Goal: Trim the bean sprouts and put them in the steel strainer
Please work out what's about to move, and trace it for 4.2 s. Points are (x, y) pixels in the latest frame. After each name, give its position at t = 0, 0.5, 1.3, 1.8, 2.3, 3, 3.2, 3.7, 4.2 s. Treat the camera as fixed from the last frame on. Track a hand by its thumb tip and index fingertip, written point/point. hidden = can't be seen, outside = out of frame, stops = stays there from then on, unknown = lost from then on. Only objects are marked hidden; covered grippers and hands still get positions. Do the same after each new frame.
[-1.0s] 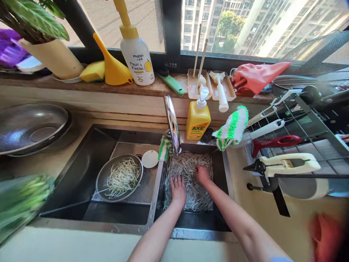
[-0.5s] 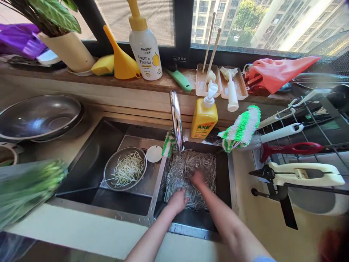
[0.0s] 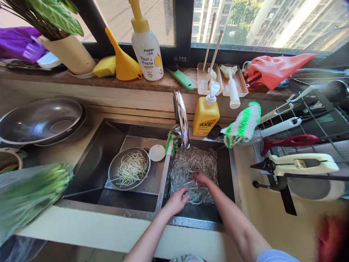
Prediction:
small bunch of bean sprouts: hidden hidden hidden (197, 188) (195, 189) (201, 191) (198, 192) (191, 192) (191, 191)
left hand: (189, 197)/(189, 191) (188, 203)/(188, 195) (195, 202)/(193, 194) (203, 198)/(205, 186) (188, 178)/(197, 179) (205, 198)/(208, 198) (202, 197)/(205, 192) (190, 185)/(193, 181) (197, 193)/(194, 187)
right hand: (195, 174)/(194, 172) (194, 164)/(190, 160) (199, 181)/(200, 186) (195, 199)/(193, 196) (196, 201)/(194, 202) (200, 194)/(199, 196) (196, 200)/(194, 198) (208, 198)/(207, 195) (198, 206)/(197, 208)

